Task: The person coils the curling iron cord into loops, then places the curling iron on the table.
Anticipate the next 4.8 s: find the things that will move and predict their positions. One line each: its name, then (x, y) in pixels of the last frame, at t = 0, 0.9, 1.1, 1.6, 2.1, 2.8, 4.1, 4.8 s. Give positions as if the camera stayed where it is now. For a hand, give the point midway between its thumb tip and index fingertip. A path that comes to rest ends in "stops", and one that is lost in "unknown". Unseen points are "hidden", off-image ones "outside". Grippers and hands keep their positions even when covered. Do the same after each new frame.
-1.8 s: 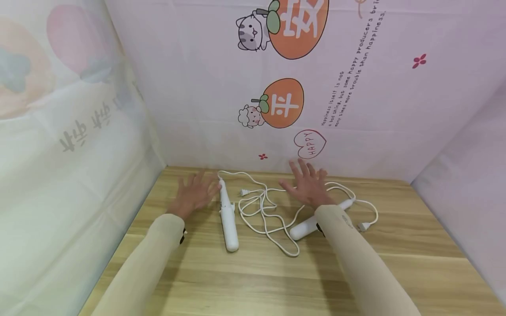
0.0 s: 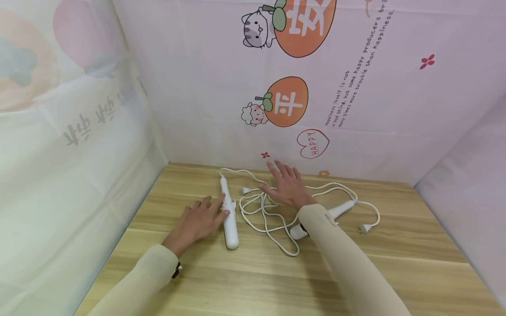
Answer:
white curling iron: (229, 214) (229, 214) (229, 214) (228, 212) (225, 211) (220, 208) (219, 201) (219, 196)
left hand: (232, 202) (244, 213) (246, 213) (244, 215) (231, 212) (222, 212) (209, 209) (209, 202)

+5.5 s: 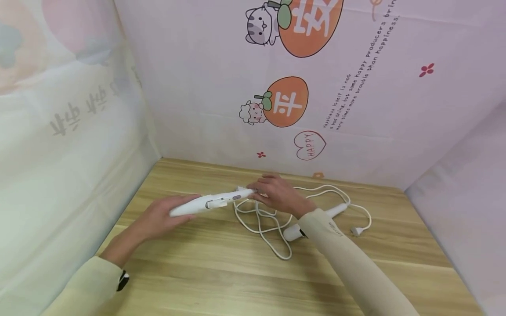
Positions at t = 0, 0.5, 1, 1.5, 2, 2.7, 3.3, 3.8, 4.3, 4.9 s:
white curling iron: (211, 201) (205, 198) (198, 184) (205, 184) (209, 209) (206, 204) (202, 191) (201, 197) (202, 212) (202, 214)
left hand: (203, 206) (195, 203) (188, 191) (194, 191) (198, 211) (195, 209) (190, 198) (189, 205) (193, 216) (188, 217)
right hand: (257, 193) (268, 191) (275, 182) (260, 198) (259, 193) (260, 199) (256, 200) (255, 195) stops

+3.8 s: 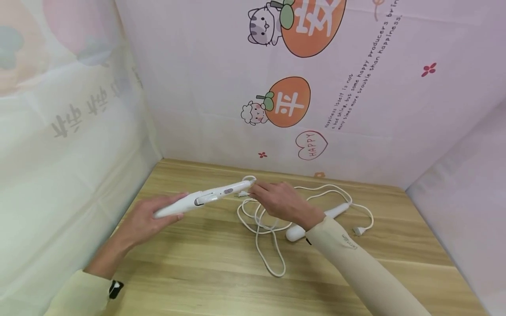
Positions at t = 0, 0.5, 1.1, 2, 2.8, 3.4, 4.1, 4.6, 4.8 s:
white curling iron: (204, 197) (205, 213) (205, 214) (202, 192) (204, 218) (206, 222) (211, 207) (207, 199) (204, 197)
left hand: (192, 205) (195, 217) (191, 218) (190, 200) (190, 221) (190, 225) (197, 213) (194, 208) (193, 207)
right hand: (258, 196) (257, 195) (259, 194) (254, 199) (257, 203) (259, 210) (257, 210) (260, 207) (261, 208)

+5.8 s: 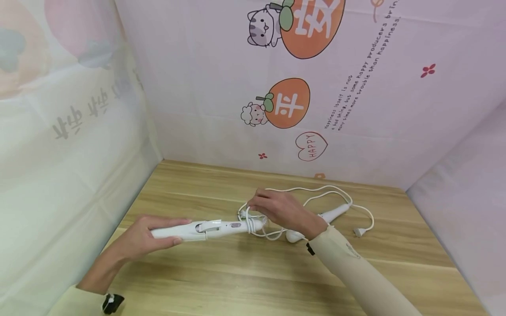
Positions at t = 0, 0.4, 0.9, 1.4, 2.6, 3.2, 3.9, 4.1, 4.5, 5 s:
white curling iron: (209, 230) (205, 221) (209, 209) (202, 199) (207, 232) (208, 226) (191, 192) (189, 188) (200, 202) (211, 231)
white curling iron power cord: (254, 221) (255, 219) (252, 207) (248, 202) (252, 223) (253, 222) (244, 198) (243, 195) (245, 203) (253, 225)
left hand: (193, 232) (191, 224) (195, 216) (190, 211) (193, 234) (190, 226) (177, 201) (176, 198) (189, 209) (199, 234)
right hand: (257, 210) (258, 211) (254, 213) (255, 208) (259, 206) (253, 220) (256, 218) (256, 215) (257, 210) (257, 204)

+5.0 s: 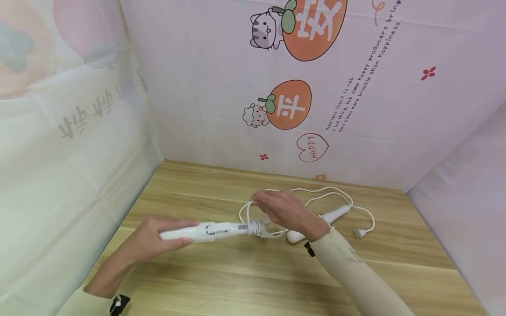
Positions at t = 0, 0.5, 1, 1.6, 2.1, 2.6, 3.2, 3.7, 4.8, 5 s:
white curling iron: (213, 231) (210, 222) (213, 205) (196, 187) (209, 216) (209, 236) (209, 212) (206, 198) (211, 216) (211, 227)
white curling iron power cord: (255, 225) (255, 217) (252, 195) (242, 192) (243, 209) (249, 234) (250, 203) (244, 190) (247, 216) (249, 221)
left hand: (201, 233) (193, 224) (196, 210) (184, 197) (197, 218) (191, 235) (192, 216) (190, 207) (198, 223) (198, 231)
right hand: (259, 204) (261, 208) (257, 210) (255, 211) (254, 209) (253, 209) (252, 212) (252, 210) (258, 203) (258, 203)

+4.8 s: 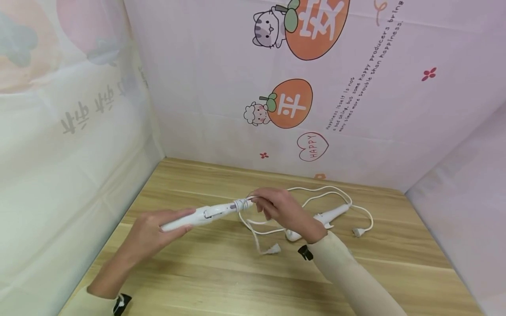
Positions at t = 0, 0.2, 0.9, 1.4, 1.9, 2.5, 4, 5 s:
white curling iron: (212, 213) (211, 224) (209, 239) (203, 197) (198, 187) (211, 231) (216, 239) (228, 187)
white curling iron power cord: (247, 213) (249, 218) (247, 242) (238, 191) (229, 192) (248, 227) (250, 233) (253, 178)
left hand: (199, 220) (199, 228) (190, 234) (188, 206) (186, 201) (198, 233) (197, 232) (214, 201)
right hand: (259, 201) (259, 201) (253, 215) (247, 215) (254, 217) (262, 205) (258, 192) (261, 198)

